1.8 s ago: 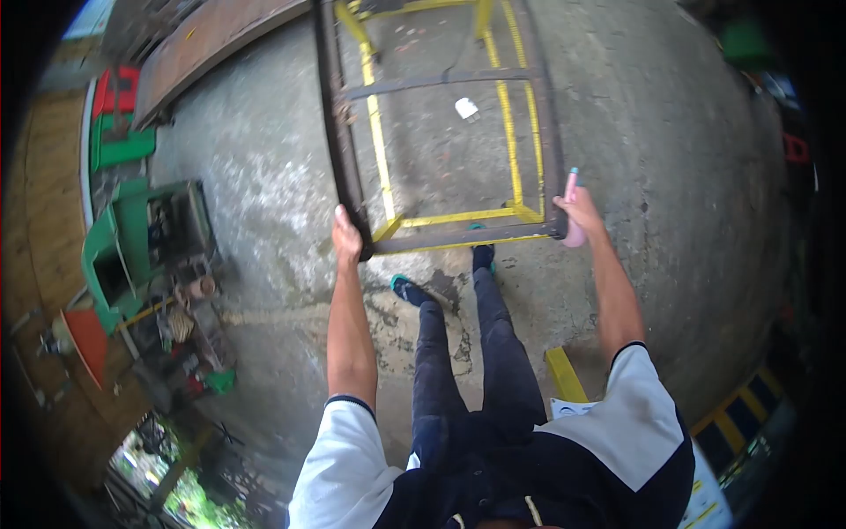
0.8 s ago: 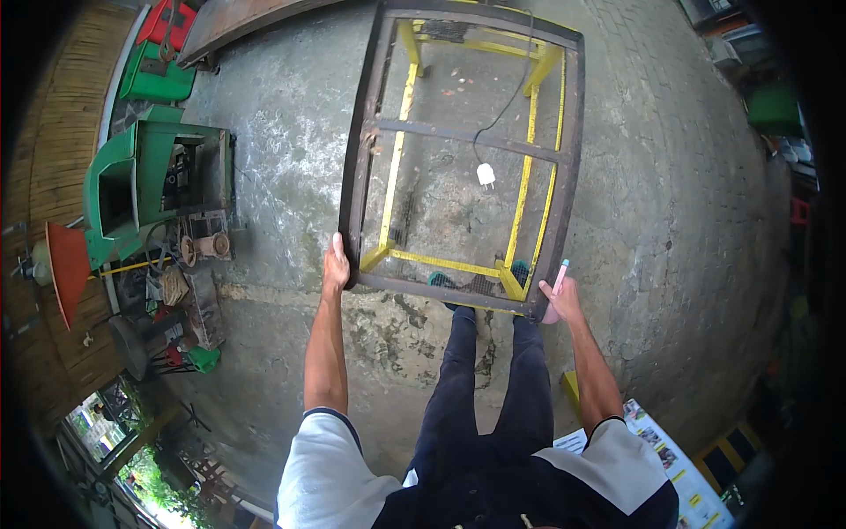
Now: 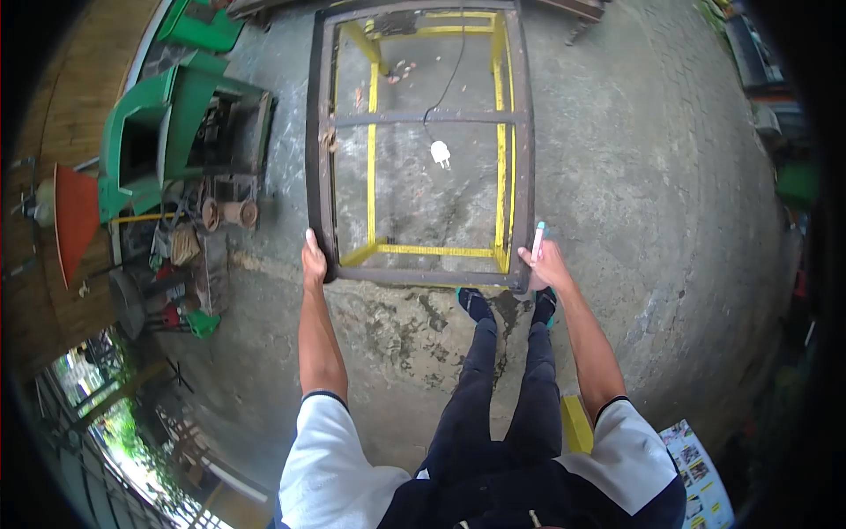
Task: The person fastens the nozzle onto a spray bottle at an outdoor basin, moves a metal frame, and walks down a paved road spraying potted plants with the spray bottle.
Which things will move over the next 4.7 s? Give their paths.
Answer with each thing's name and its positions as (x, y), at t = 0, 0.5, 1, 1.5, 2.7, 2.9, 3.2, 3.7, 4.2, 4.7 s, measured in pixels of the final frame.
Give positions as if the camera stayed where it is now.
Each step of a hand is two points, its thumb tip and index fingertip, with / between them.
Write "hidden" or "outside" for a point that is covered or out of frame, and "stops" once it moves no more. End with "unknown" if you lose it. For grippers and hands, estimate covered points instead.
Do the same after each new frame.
yellow and brown metal frame: (423, 139) (381, 118) (357, 110) (326, 104) (305, 70) stops
pink spray bottle: (538, 262) (484, 214) (435, 193) (357, 185) (344, 179) (413, 187) (631, 183) hidden hidden hidden
left hand: (308, 230)/(321, 236) (266, 203)/(276, 210) (242, 190)/(250, 199) (213, 169)/(216, 181) (225, 201)/(209, 199) (248, 208)/(257, 226) (540, 222)/(531, 160) unknown
right hand: (522, 250)/(536, 258) (463, 203)/(468, 201) (415, 184)/(421, 184) (345, 175)/(350, 172) (339, 172)/(350, 167) (398, 176)/(414, 175) (640, 145)/(629, 151) unknown

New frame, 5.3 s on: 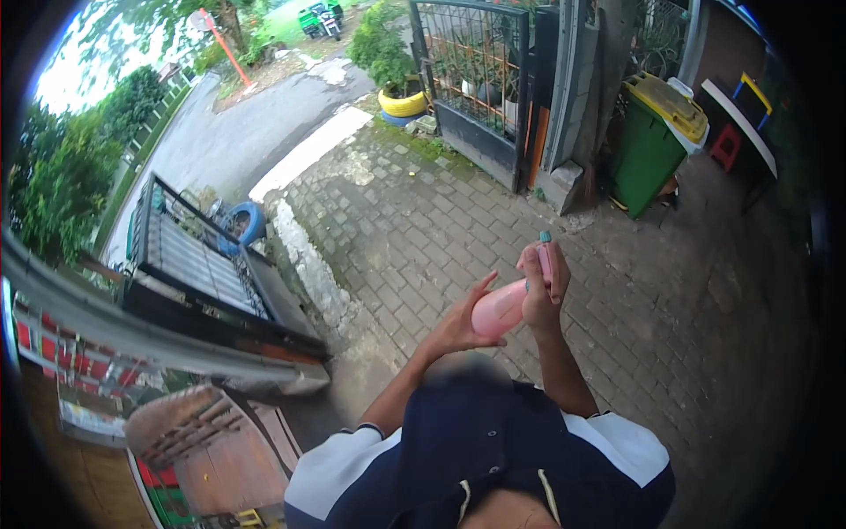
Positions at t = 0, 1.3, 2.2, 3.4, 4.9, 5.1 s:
pink spray bottle: (509, 300) (387, 64) (306, 85) (259, 94) (198, 136) (194, 141)
left hand: (506, 347)/(493, 271) (384, 78)/(376, 73) (321, 88)/(306, 93) (268, 93)/(261, 99) (203, 135)/(199, 141) (197, 140)/(194, 146)
right hand: (529, 253)/(528, 264) (382, 56)/(385, 58) (295, 79)/(297, 79) (250, 91)/(252, 91) (193, 135)/(193, 136) (189, 140)/(190, 142)

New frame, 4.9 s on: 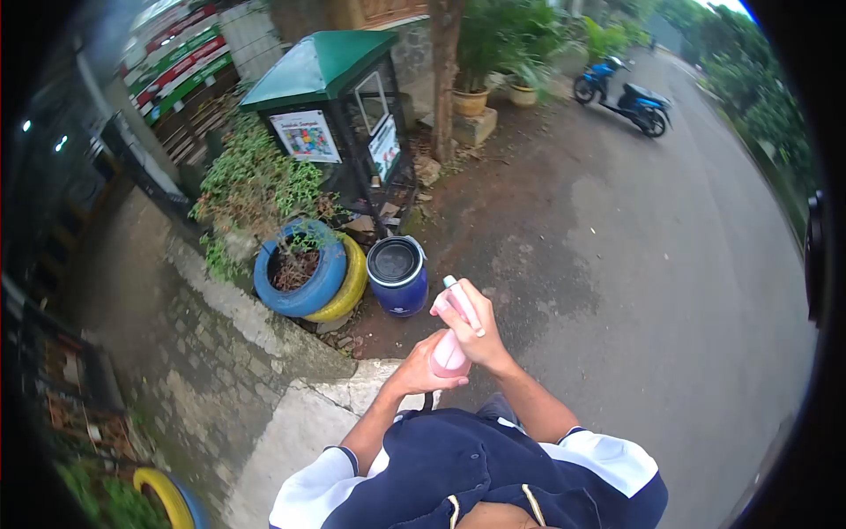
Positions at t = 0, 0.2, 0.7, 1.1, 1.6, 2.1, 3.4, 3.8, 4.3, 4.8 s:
pink spray bottle: (452, 344) (538, 317) (678, 266) (719, 227) (732, 181) (732, 157) (709, 111) (704, 104) (712, 111) (712, 102)
left hand: (464, 382)/(459, 334) (554, 346)/(534, 310) (681, 286)/(655, 266) (719, 239)/(704, 231) (733, 188)/(721, 186) (732, 161)/(723, 162) (709, 115)/(704, 116) (704, 109)/(700, 110) (710, 113)/(712, 114) (711, 103)/(715, 105)
right hand: (435, 305)/(444, 307) (530, 285)/(526, 285) (686, 239)/(680, 247) (724, 208)/(720, 212) (737, 169)/(734, 170) (736, 146)/(733, 148) (709, 102)/(708, 104) (706, 97)/(705, 99) (714, 109)/(713, 110) (714, 101)/(716, 102)

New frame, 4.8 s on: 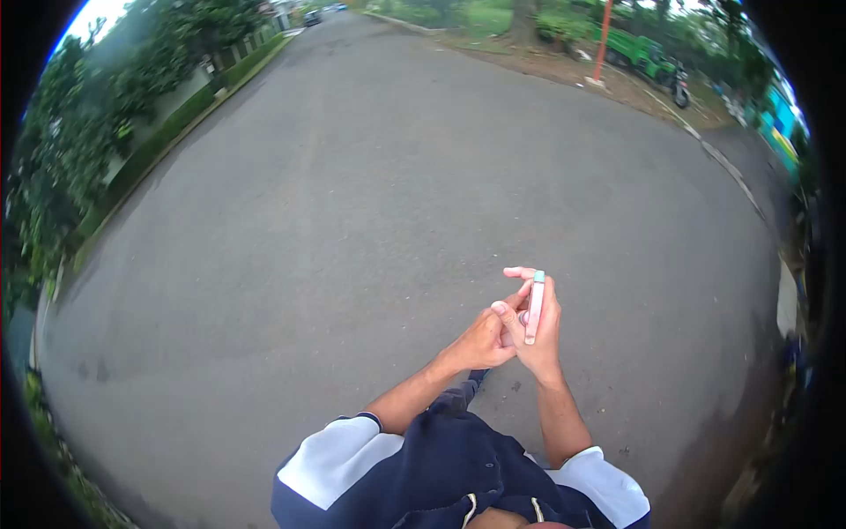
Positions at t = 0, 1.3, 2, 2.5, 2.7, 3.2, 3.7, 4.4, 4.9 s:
pink spray bottle: (526, 321) outside hidden hidden hidden hidden hidden hidden hidden
left hand: (525, 341)/(531, 291) outside unknown
right hand: (491, 305)/(516, 280) outside unknown

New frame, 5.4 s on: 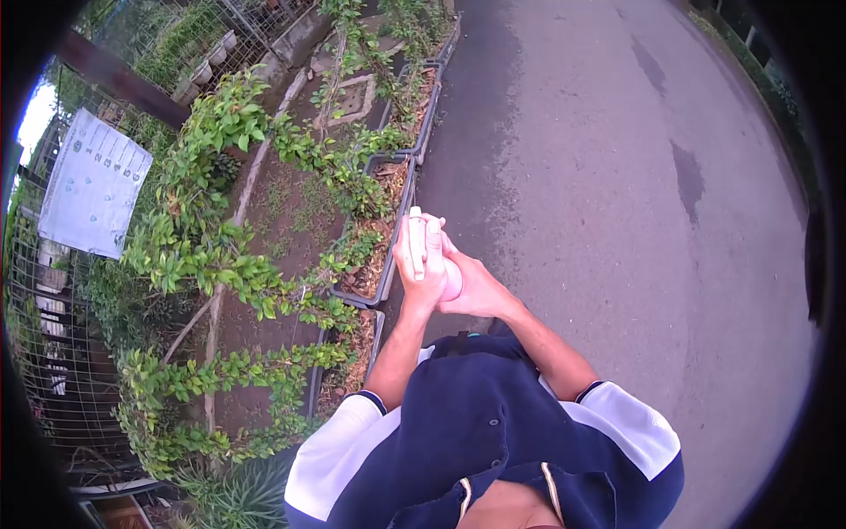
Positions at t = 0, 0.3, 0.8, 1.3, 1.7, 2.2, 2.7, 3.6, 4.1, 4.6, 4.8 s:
pink spray bottle: (440, 270) (474, 128) (490, 22) outside outside outside outside outside outside outside outside
left hand: (436, 225)/(437, 222) (471, 90)/(471, 91) outside/(485, 3) outside outside outside outside outside outside outside outside
right hand: (435, 306)/(435, 258) (470, 160)/(466, 136) (490, 38)/(483, 31) outside outside outside outside outside outside outside outside

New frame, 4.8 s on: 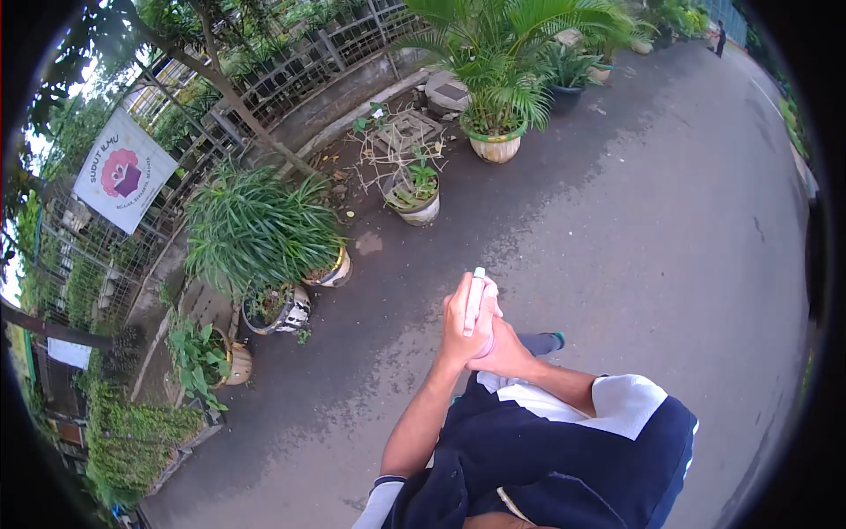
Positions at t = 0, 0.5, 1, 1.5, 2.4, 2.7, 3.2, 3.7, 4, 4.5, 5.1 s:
pink spray bottle: (480, 328) (661, 225) (731, 218) (737, 162) (735, 100) (724, 79) (718, 66) (709, 52) (703, 43) (700, 41) (689, 32)
left hand: (491, 285)/(490, 289) (666, 189)/(663, 190) (730, 188)/(727, 189) (734, 140)/(732, 143) (730, 86)/(730, 88) (721, 68)/(720, 70) (715, 57)/(715, 58) (707, 45)/(706, 46) (701, 37)/(701, 37) (698, 36)/(698, 37) (687, 28)/(687, 28)
right hand: (465, 362)/(465, 310) (655, 259)/(636, 222) (733, 244)/(713, 214) (742, 183)/(726, 167) (740, 111)/(731, 104) (729, 90)/(722, 82) (721, 73)/(715, 68) (712, 58)/(708, 55) (706, 48)/(703, 46) (703, 46)/(699, 44) (691, 35)/(689, 34)

